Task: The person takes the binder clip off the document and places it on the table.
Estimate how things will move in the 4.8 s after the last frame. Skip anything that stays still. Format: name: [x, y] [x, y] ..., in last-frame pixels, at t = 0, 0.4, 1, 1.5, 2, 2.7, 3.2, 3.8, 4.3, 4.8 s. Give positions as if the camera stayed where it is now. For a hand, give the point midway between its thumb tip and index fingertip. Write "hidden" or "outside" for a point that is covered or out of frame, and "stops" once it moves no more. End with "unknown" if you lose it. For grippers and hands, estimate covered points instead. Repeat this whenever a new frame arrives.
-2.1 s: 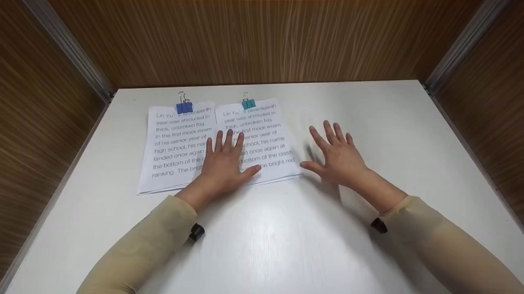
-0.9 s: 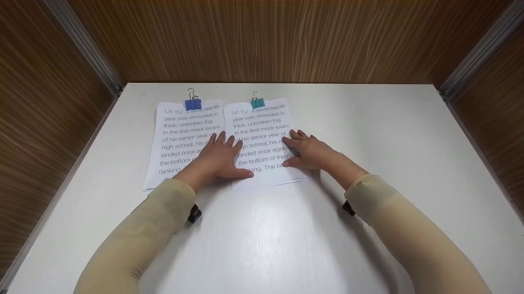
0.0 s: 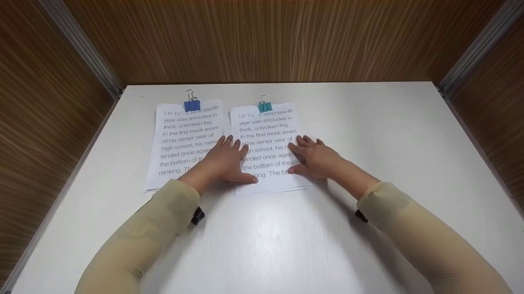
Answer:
stack of printed white paper: [269, 145] [274, 150] [283, 158] [290, 164] [295, 173] [298, 182] stops
teal binder clip: [265, 107] [271, 110] [280, 116] [287, 121] [295, 128] [297, 134] stops
left hand: [256, 160] [260, 164] [268, 172] unknown
right hand: [293, 155] [298, 160] [308, 169] [315, 178] [320, 188] [324, 197] stops

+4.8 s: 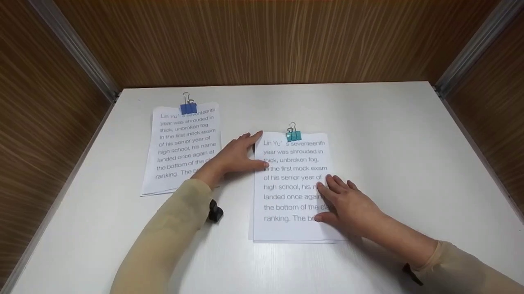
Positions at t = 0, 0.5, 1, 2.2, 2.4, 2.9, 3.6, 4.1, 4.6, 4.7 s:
teal binder clip: [294, 136] [294, 136] [294, 136] [296, 130] [296, 128] [303, 127] [307, 129] [309, 131] [322, 117] [326, 117]
left hand: [269, 145] [272, 138] [276, 140] [275, 136] [275, 135] [279, 136] stops

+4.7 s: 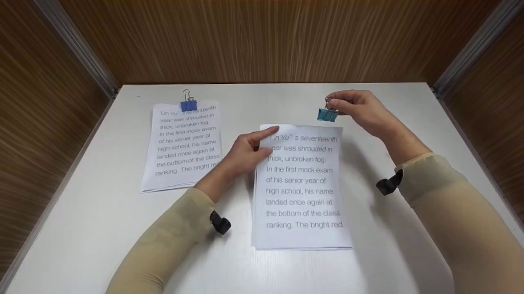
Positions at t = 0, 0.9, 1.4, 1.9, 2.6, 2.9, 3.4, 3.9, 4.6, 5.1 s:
stack of printed white paper: [301, 185] [299, 184] [300, 184] [300, 184] [298, 183] [297, 184] [297, 184] [297, 184] [297, 183] [311, 170]
teal binder clip: [327, 115] [384, 135] [393, 146] stops
left hand: [280, 137] [277, 136] [277, 137] [277, 136] [277, 138] [277, 139] [274, 145] [280, 185] [277, 203] [290, 187]
right hand: [331, 101] [391, 121] [399, 130] [399, 130] [403, 128] [395, 126] [356, 149] [333, 187] [329, 208] [339, 195]

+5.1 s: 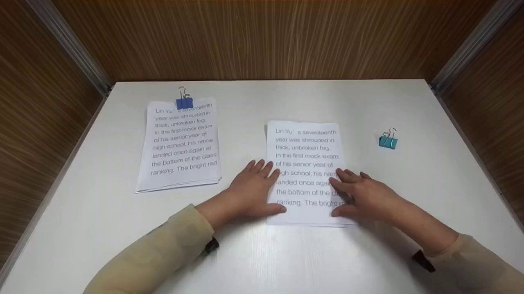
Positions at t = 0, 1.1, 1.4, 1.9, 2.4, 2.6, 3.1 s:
stack of printed white paper: [308, 170] [335, 149] [337, 147] stops
right hand: [336, 194] [359, 171] [361, 168] [361, 165] [362, 160] [356, 152] [296, 150]

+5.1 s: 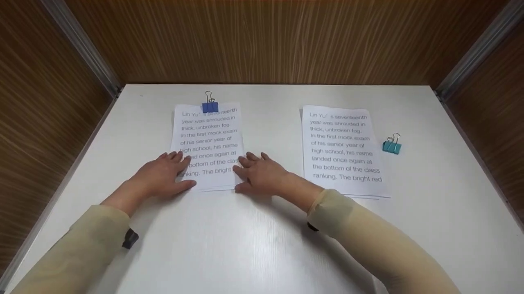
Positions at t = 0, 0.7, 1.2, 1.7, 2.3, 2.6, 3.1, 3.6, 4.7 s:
stack of printed white paper: [206, 147] [231, 155] [242, 164] [249, 169] stops
blue binder clip: [210, 107] [234, 115] [244, 120] [251, 125] [253, 127] stops
left hand: [197, 168] [220, 178] [230, 188] [237, 194] [239, 197] [235, 170] [228, 131] [230, 131] [241, 122]
right hand: [239, 176] [264, 189] [277, 200] [284, 207] [288, 210] stops

